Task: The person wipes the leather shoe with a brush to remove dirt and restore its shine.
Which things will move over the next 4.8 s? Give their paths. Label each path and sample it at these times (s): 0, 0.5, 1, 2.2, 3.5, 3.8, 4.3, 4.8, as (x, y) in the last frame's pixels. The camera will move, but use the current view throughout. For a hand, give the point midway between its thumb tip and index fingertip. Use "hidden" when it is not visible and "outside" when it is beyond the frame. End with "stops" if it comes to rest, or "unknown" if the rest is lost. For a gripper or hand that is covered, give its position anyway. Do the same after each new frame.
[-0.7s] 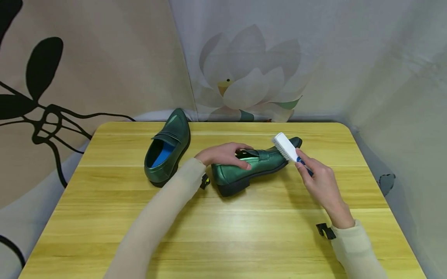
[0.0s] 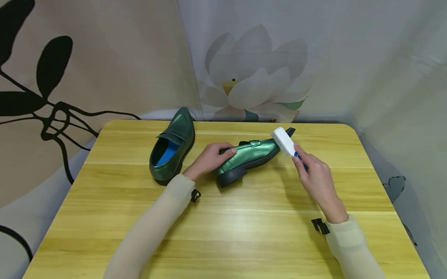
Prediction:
green leather loafer: (251, 155) (253, 157) (263, 156) (262, 153) stops
white brush with blue handle: (288, 146) (289, 146) (295, 147) (253, 169) (251, 174) (272, 165) (255, 167) (247, 166)
left hand: (232, 150) (234, 147) (246, 147) (239, 146) stops
right hand: (291, 152) (293, 152) (297, 153) (258, 173) (260, 174) (276, 169) (260, 169) (254, 170)

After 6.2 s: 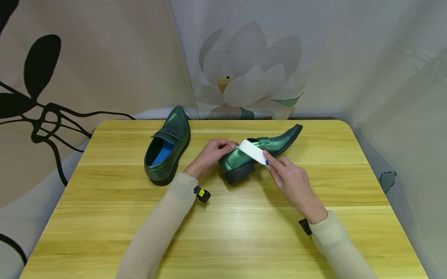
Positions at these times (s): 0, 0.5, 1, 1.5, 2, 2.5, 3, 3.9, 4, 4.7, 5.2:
green leather loafer: (261, 147) (258, 149) (253, 155) (249, 153) (250, 149) (251, 153) stops
white brush with blue handle: (257, 154) (251, 159) (264, 152) (275, 146) (256, 165) (289, 140) (283, 149) (277, 155) (279, 154) (285, 150) (285, 149)
right hand: (261, 161) (256, 165) (269, 159) (278, 153) (263, 165) (291, 146) (284, 155) (283, 158) (284, 158) (287, 155) (288, 155)

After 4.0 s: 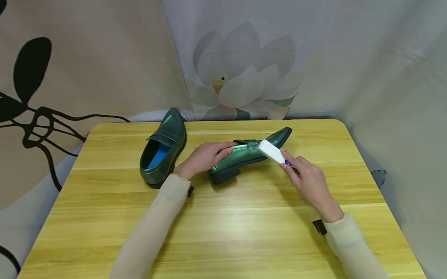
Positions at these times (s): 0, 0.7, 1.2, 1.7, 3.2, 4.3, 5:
white brush with blue handle: (275, 154) (281, 150) (281, 149) (288, 143) (297, 135) (296, 133) (290, 147)
right hand: (280, 158) (283, 155) (284, 155) (291, 149) (298, 139) (297, 137) (293, 151)

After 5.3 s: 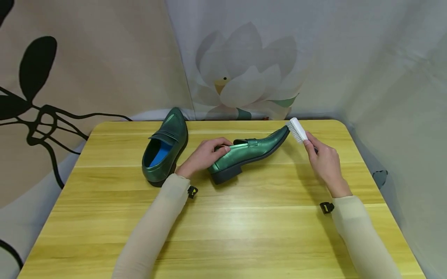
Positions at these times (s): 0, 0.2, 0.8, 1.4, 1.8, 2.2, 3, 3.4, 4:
white brush with blue handle: (300, 133) (299, 132) (287, 148) (296, 130) (278, 141) (291, 126) (263, 145) (266, 142) (251, 151)
right hand: (301, 137) (302, 135) (291, 152) (297, 133) (282, 143) (291, 129) (266, 149) (267, 148) (253, 157)

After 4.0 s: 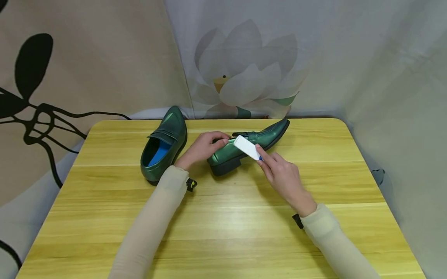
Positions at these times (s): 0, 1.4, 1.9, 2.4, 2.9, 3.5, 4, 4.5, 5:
white brush with blue handle: (251, 150) (230, 166) (246, 163) (247, 164) (233, 169) (253, 160) (272, 154) (258, 156) (280, 149)
right hand: (252, 156) (236, 168) (248, 165) (249, 165) (240, 168) (256, 162) (273, 156) (262, 157) (283, 152)

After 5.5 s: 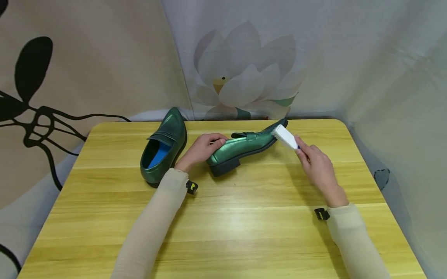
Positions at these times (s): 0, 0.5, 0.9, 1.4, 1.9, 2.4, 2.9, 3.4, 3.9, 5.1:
white brush with blue handle: (288, 139) (293, 130) (291, 129) (265, 145) (264, 142) (277, 140) (281, 145) (276, 147) (262, 154) (260, 162)
left hand: (223, 140) (223, 141) (224, 141) (223, 141) (224, 141) (229, 147) stops
right hand: (290, 145) (295, 135) (293, 134) (269, 149) (268, 146) (279, 143) (284, 149) (279, 151) (266, 160) (262, 167)

